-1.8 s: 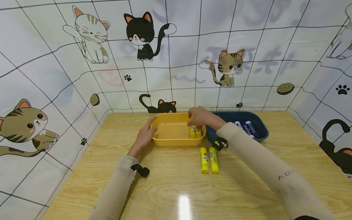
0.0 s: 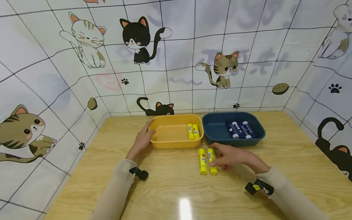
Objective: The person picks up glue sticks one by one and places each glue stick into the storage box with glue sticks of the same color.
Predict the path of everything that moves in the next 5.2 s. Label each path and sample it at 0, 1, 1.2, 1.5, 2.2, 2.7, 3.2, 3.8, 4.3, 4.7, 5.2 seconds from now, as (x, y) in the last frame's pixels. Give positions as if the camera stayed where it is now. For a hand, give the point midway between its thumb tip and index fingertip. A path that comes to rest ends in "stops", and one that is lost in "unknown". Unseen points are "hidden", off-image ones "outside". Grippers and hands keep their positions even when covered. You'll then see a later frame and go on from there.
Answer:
yellow glue stick: (212, 161) (213, 162) (212, 162) (212, 157) (214, 152) (213, 149) (208, 137) (190, 120) (184, 120) (182, 121) (185, 129)
right hand: (211, 156) (212, 159) (212, 159) (212, 157) (214, 150) (212, 145) (208, 133) (190, 117) (184, 116) (183, 116) (184, 124)

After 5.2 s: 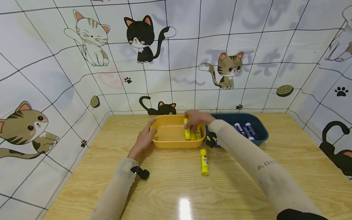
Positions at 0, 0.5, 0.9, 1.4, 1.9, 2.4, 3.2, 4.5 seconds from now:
right hand: (187, 124) (188, 123) (189, 123) (188, 127) (188, 123) (187, 126) (208, 149) (206, 153)

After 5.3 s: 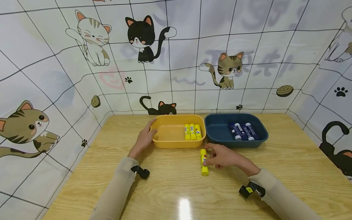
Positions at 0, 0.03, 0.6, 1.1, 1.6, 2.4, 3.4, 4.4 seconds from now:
yellow glue stick: (204, 162) (204, 162) (204, 162) (204, 160) (204, 157) (205, 155) (193, 131) (182, 116)
right hand: (205, 157) (206, 157) (205, 157) (204, 155) (204, 152) (204, 148) (192, 124) (182, 110)

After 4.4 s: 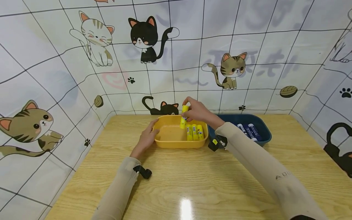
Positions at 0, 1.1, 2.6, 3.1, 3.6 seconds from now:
yellow glue stick: (184, 117) (184, 131) stops
right hand: (184, 110) (184, 123) (186, 126) (190, 122) (216, 135)

